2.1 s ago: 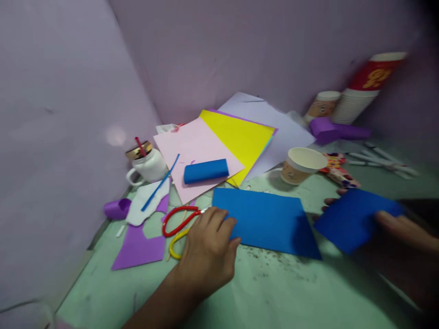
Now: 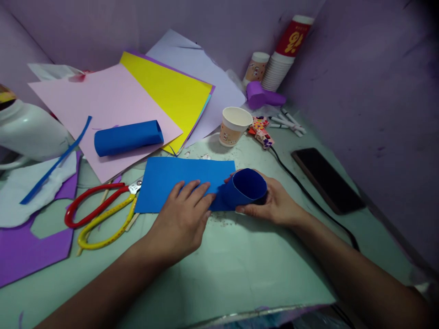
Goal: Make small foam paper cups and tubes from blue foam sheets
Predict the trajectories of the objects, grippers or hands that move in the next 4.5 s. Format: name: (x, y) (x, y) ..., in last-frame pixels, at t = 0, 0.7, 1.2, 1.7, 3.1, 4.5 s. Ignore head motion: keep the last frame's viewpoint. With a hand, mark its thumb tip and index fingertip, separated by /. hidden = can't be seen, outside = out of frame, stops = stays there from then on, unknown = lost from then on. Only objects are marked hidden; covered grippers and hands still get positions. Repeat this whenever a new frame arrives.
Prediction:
left hand: (207, 210)/(215, 196) (248, 197)/(259, 170) unknown
right hand: (235, 211)/(230, 182) (240, 209)/(230, 176) (251, 201)/(237, 178) (249, 202)/(233, 171) (235, 204)/(230, 174) (251, 191)/(229, 175)

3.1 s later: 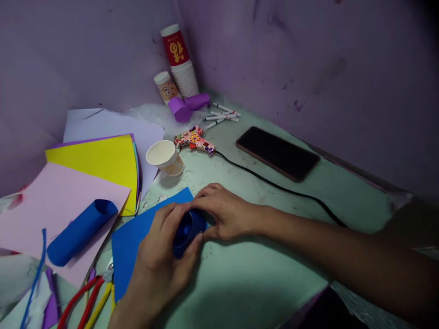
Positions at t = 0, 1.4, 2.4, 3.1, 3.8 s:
left hand: (194, 232)/(192, 205) (200, 234)/(191, 208) (200, 244)/(192, 208) (202, 249)/(190, 207) (211, 214)/(204, 184)
right hand: (200, 239)/(183, 212) (215, 211)/(187, 209) (194, 247)/(192, 226) (193, 248)/(195, 229) (205, 215)/(192, 204)

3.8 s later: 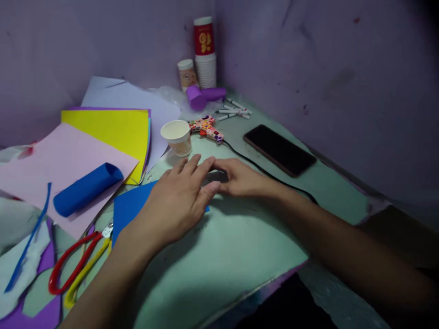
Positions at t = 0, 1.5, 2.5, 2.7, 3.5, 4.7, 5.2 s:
white marker pen: hidden hidden hidden hidden (241, 105) (211, 161) (212, 163)
left hand: (217, 184)/(212, 162) (210, 183)/(200, 190) (200, 185)/(201, 196) stops
right hand: (208, 189)/(198, 177) (201, 207)/(198, 191) (239, 106)/(240, 106) (232, 113)/(234, 109) (247, 123)/(230, 108) (203, 159)/(215, 166) (204, 162)/(218, 167)

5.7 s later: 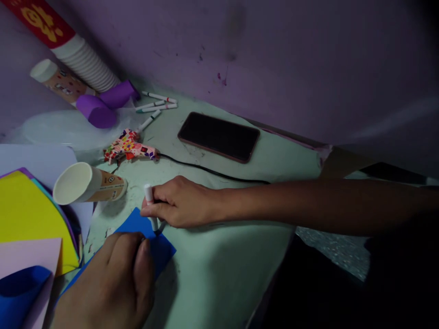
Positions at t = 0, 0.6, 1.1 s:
white marker pen: (152, 209) (161, 217) (174, 228)
right hand: (141, 214)/(147, 217) (149, 228)/(155, 229) (164, 238)/(163, 241)

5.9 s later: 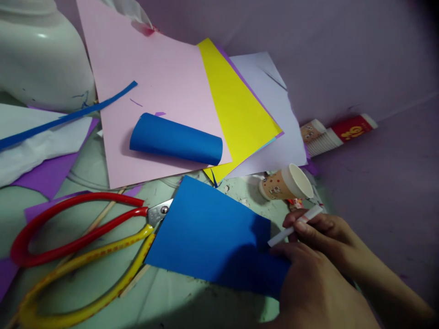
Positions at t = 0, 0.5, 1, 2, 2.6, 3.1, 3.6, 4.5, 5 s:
short blue foam tube: (272, 274) (255, 265) hidden hidden hidden hidden (290, 128) (250, 166) (267, 182)
white marker pen: (294, 228) (362, 255) outside outside outside outside (348, 216) (314, 188) (314, 188)
left hand: (322, 295)/(325, 269) (332, 310)/(315, 298) (332, 291)/(302, 252) (327, 286)/(304, 265) (317, 280)/(300, 261) (350, 284)/(315, 257) (376, 153)/(311, 150) (276, 145)/(261, 154) (312, 155)/(291, 147)
right hand: (291, 222)/(286, 228) (353, 259)/(345, 259) outside outside outside outside (366, 223)/(363, 222) (303, 235)/(296, 222) (285, 241)/(280, 231)

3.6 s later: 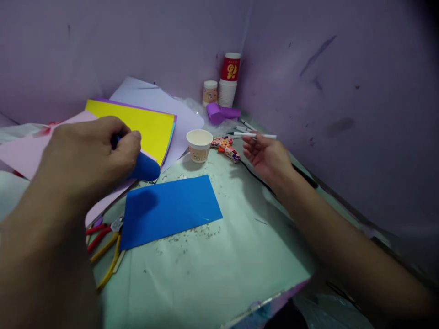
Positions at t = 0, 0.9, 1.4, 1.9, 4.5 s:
short blue foam tube: (117, 143) (164, 158) (164, 164) (163, 168) hidden
flat blue foam sheet: (173, 209) (173, 209) (173, 209) (175, 208) (163, 163)
white marker pen: (252, 135) (231, 132) stops
scissors with red and yellow handles: (103, 239) (103, 239) (103, 239) (103, 239) (56, 232)
left hand: (132, 135)/(129, 146) (152, 141)/(155, 149) (148, 141)/(147, 141) (128, 211)/(118, 215) (95, 216)/(108, 218)
right hand: (255, 134)/(251, 135) (219, 172)/(215, 167) (216, 183)/(211, 179) (210, 191)/(207, 180) (205, 193)/(200, 181)

